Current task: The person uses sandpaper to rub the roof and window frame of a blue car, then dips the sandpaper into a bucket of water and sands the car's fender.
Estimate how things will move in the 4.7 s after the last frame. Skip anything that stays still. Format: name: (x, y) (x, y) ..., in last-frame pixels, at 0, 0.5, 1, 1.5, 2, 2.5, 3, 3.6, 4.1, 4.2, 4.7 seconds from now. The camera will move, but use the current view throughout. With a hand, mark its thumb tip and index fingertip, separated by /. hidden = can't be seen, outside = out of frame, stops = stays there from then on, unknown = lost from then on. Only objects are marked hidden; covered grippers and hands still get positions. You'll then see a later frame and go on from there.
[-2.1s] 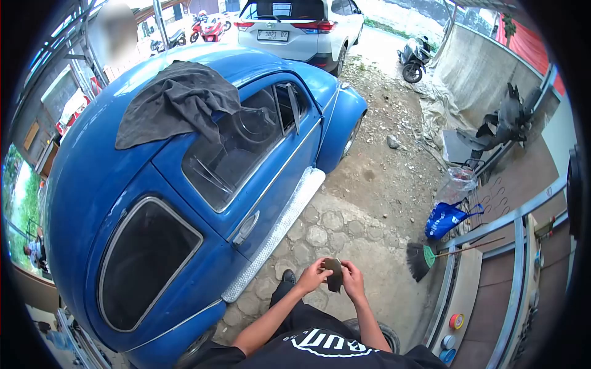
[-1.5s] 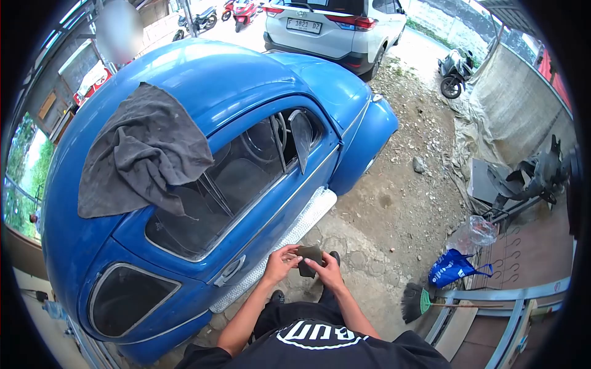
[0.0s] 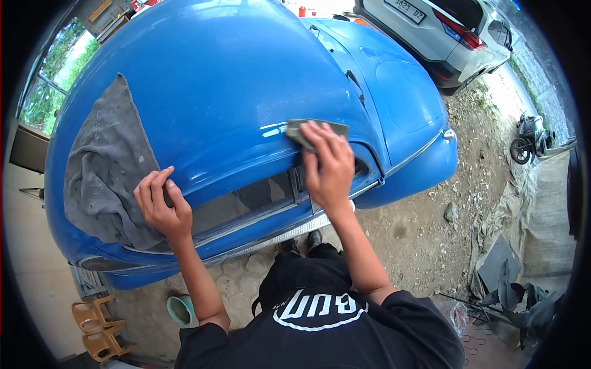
folded dark olive sandpaper: (314, 133) (323, 126) (320, 124) (289, 134) (296, 132) (293, 130) (289, 129) (291, 122) (327, 113) (250, 126) (316, 117)
left hand: (166, 179)/(170, 167) (169, 183)/(168, 170) (153, 189)/(151, 174) (145, 192)/(149, 178) (144, 195)/(146, 179) (145, 195)/(145, 179) (141, 200)/(139, 179) (143, 195)/(142, 177) (145, 194)/(145, 176) (145, 191)/(144, 172) (211, 177)/(217, 155)
right hand: (308, 149)/(305, 125) (310, 137)/(311, 123) (307, 134)/(309, 121) (279, 147)/(277, 133) (287, 140)/(287, 130) (285, 138)/(286, 127) (279, 135)/(281, 126) (277, 130)/(278, 119) (315, 118)/(316, 104) (238, 149)/(232, 130) (301, 131)/(302, 116)

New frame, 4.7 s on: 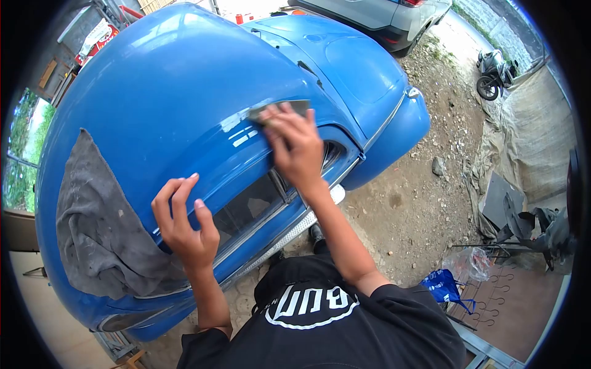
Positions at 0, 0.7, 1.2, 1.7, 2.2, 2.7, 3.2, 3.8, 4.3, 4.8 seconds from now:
folded dark olive sandpaper: (279, 113) (317, 108) (291, 108) (270, 103) (270, 100) (249, 85) (272, 83) (265, 112) (240, 91) (229, 95)
left hand: (194, 201)/(194, 178) (211, 167)/(211, 152) (256, 227)/(256, 218) (278, 288)/(277, 289) (268, 271)/(268, 273) (267, 264)/(267, 266) (270, 268)/(270, 269) (268, 263)/(268, 265) stops
right hand: (268, 130)/(265, 116) (307, 123)/(305, 111) (280, 131)/(277, 114) (256, 127)/(250, 109) (260, 120)/(254, 101) (236, 105)/(231, 88) (261, 99)/(256, 80) (258, 134)/(249, 113) (230, 113)/(222, 93) (221, 121)/(210, 100)

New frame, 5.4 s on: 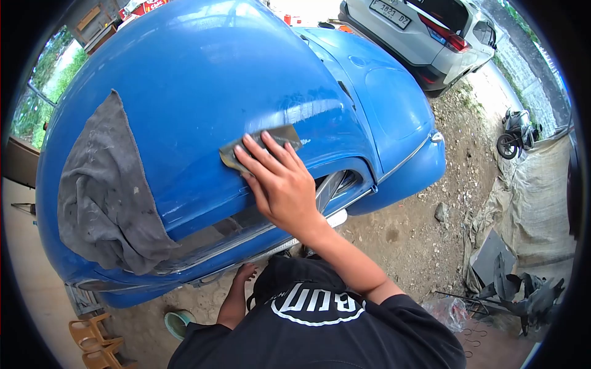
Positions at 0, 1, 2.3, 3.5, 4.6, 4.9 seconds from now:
folded dark olive sandpaper: (260, 148) (220, 141) (261, 152) (376, 153) (358, 144) (351, 118)
left hand: (258, 266)/(258, 267) (265, 284)/(264, 285) (243, 283)/(243, 283) (281, 270)/(280, 271) (285, 279)/(283, 280) (286, 280)/(284, 281)
right hand: (249, 175)/(239, 150) (213, 175)/(201, 150) (252, 176)/(244, 155) (369, 161)/(370, 150) (348, 163)/(352, 143) (340, 136)/(342, 116)

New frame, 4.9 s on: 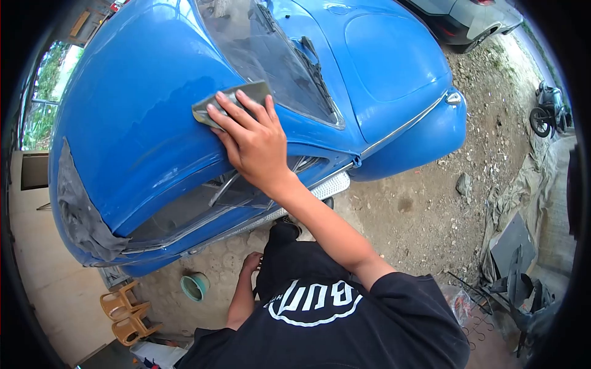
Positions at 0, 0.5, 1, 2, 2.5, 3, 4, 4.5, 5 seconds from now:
folded dark olive sandpaper: (231, 103) (209, 148) (162, 139) (121, 192) (126, 178) (102, 188) (117, 212) (124, 186) (119, 245)
left hand: (262, 255)/(263, 255) (262, 251)/(262, 252) (252, 262)/(255, 261) (240, 261)/(242, 261) (245, 267)/(247, 266) (242, 267)/(244, 266) (248, 289)/(251, 288) (250, 293)/(252, 291) (225, 291)/(227, 288)
right hand: (218, 131)/(209, 108) (200, 163)/(189, 145) (161, 154)/(158, 138) (129, 208)/(118, 197) (131, 192)/(122, 177) (107, 199)/(99, 187) (120, 222)/(116, 207) (123, 199)/(119, 182) (126, 253)/(119, 241)

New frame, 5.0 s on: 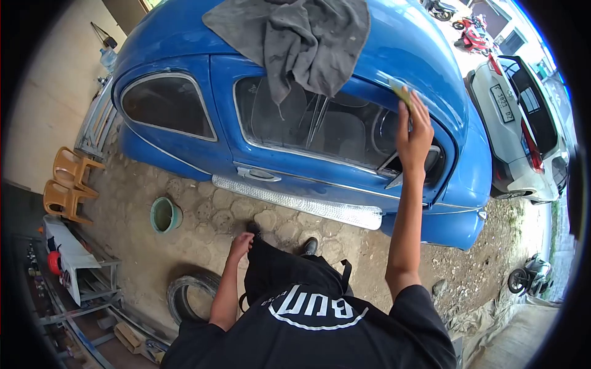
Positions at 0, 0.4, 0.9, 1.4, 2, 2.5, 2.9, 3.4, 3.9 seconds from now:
folded dark olive sandpaper: (403, 94) (232, 190) (190, 182) (190, 182) (172, 202) (169, 206) (156, 214) (171, 217) (143, 211)
left hand: (251, 236)/(253, 236) (227, 194)/(234, 181) (187, 180)/(190, 177) (186, 178)/(189, 175) (166, 205)/(168, 207) (145, 245)/(147, 245) (175, 302)/(178, 303) (182, 289)/(187, 289) (165, 280)/(169, 280)
right hand: (402, 104)/(401, 92) (232, 187)/(238, 198) (194, 130)/(205, 109) (216, 135)/(224, 116) (166, 205)/(172, 202) (166, 210)/(172, 206) (156, 215)/(158, 213) (169, 218)/(170, 218) (147, 211)/(142, 208)

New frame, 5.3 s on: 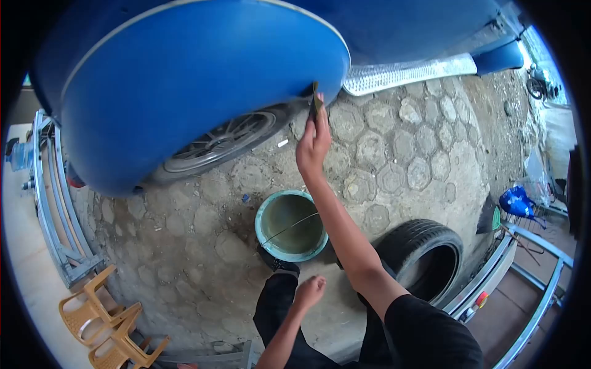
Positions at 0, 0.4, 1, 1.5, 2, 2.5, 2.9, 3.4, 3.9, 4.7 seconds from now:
folded dark olive sandpaper: (316, 103) (316, 94) (221, 122) (273, 95) (228, 110) (245, 114) (251, 100) (292, 77) (298, 58) (326, 93)
left hand: (323, 282)/(323, 279) (320, 304)/(318, 302) (320, 294)/(319, 293) (316, 289)/(312, 283) (312, 286)/(308, 283) (304, 291)/(299, 285) (290, 284)/(286, 279) (297, 286)/(295, 284) (298, 287)/(296, 285) (285, 298)/(285, 295)
right hand: (313, 116)/(318, 94) (297, 111)/(309, 85) (227, 136)/(222, 110) (246, 119)/(276, 94) (203, 129)/(243, 101) (221, 125)/(258, 108) (231, 109)/(272, 93) (265, 78)/(311, 77) (270, 77)/(310, 51) (321, 101)/(315, 94)

